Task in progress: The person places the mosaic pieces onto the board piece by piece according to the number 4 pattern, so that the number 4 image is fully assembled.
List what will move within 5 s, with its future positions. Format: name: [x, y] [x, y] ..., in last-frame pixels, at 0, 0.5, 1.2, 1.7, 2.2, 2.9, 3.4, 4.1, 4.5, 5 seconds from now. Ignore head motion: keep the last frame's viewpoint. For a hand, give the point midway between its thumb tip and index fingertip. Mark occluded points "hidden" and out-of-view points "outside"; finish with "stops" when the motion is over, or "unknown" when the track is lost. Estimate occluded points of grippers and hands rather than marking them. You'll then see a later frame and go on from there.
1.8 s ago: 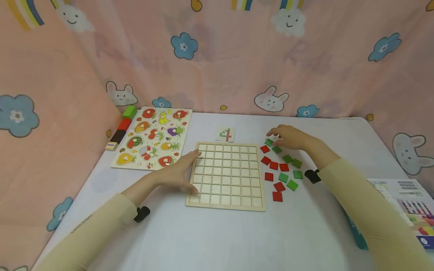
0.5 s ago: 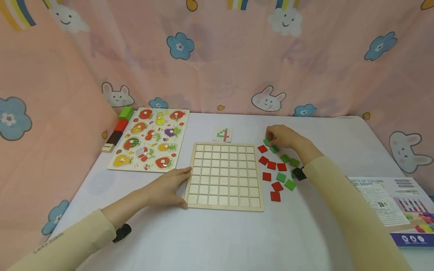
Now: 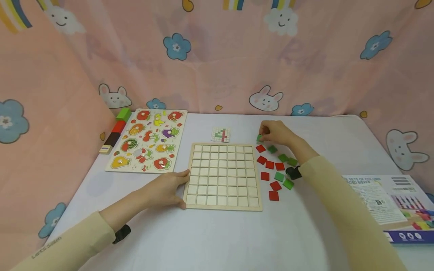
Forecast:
green square tile: [260, 138] [235, 145] [231, 149] stops
green square tile: [273, 149] [273, 149] [273, 149] [273, 149] [272, 148] [238, 143] [222, 154] stops
right hand: [262, 138] [236, 143] [231, 148] [265, 141] [273, 150] [240, 143] [223, 153] [230, 147] [275, 145] [284, 158]

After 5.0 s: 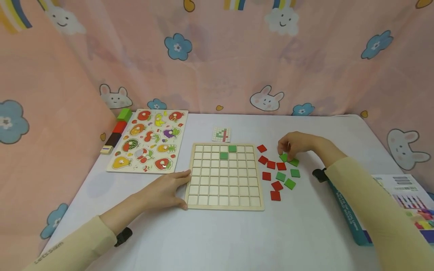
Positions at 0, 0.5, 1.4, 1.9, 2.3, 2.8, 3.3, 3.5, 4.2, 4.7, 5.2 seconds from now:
green square tile: [284, 157] [266, 147] [214, 163] stops
green square tile: [294, 162] [294, 162] [294, 162] [294, 162] [294, 162] [294, 161] [291, 156] [286, 152] [211, 163] [205, 171] [205, 171]
right hand: [285, 158] [268, 146] [214, 162] [225, 153] [271, 147] [294, 162] [290, 157] [286, 152] [212, 161] [205, 169] [217, 159]

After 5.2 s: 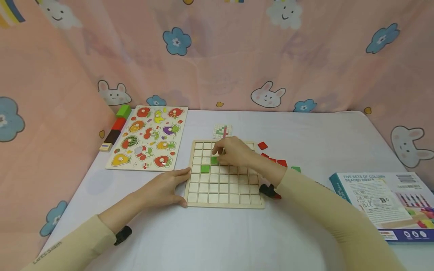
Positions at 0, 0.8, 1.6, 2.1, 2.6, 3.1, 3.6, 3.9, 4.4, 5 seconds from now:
green square tile: [296, 169] [296, 169] [298, 168] [297, 169] [296, 165] [285, 157] [218, 164] [204, 176] stops
right hand: [217, 157] [298, 167] [298, 171] [297, 171] [295, 168] [285, 158] [220, 163] [203, 174] [204, 177] [224, 163]

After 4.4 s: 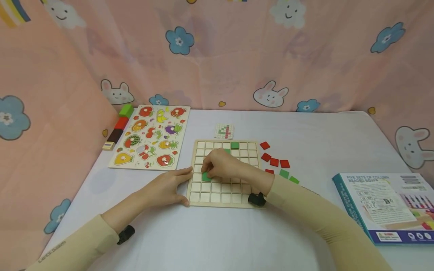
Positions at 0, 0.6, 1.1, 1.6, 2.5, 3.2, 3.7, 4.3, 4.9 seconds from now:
green square tile: [294, 180] [294, 180] [294, 180] [294, 182] [241, 169] [216, 178] stops
right hand: [206, 176] [226, 162] [282, 170] [294, 184] [241, 168] [218, 176] [230, 168] [279, 171] [283, 173]

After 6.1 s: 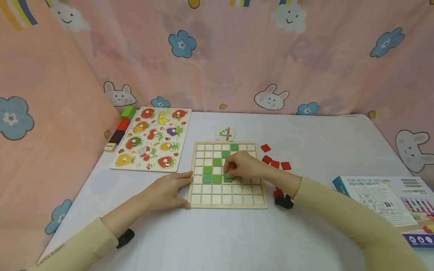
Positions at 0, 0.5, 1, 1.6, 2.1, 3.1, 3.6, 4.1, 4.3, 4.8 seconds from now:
red square tile: [266, 148] [266, 148] [265, 148] [265, 148] [255, 140] [235, 154] stops
red square tile: [267, 160] [267, 160] [267, 160] [267, 160] [267, 160] [267, 160] [267, 160] [268, 160] [261, 155] [235, 161]
right hand: [227, 176] [227, 179] [251, 153] [267, 149] [257, 141] [242, 151] [268, 159] [270, 160] [263, 157] [236, 160]

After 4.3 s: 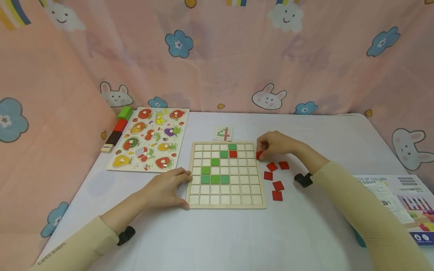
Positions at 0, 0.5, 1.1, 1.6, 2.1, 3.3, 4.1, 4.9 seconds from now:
red square tile: [259, 155] [233, 161] stops
red square tile: [272, 166] [272, 166] [272, 166] [272, 166] [271, 163] [234, 170] stops
red square tile: [284, 165] [284, 165] [284, 165] [284, 165] [284, 165] [284, 165] [284, 165] [276, 160]
right hand: [261, 157] [235, 160] [238, 158] [269, 163] [272, 164] [234, 169] [265, 158] [278, 162]

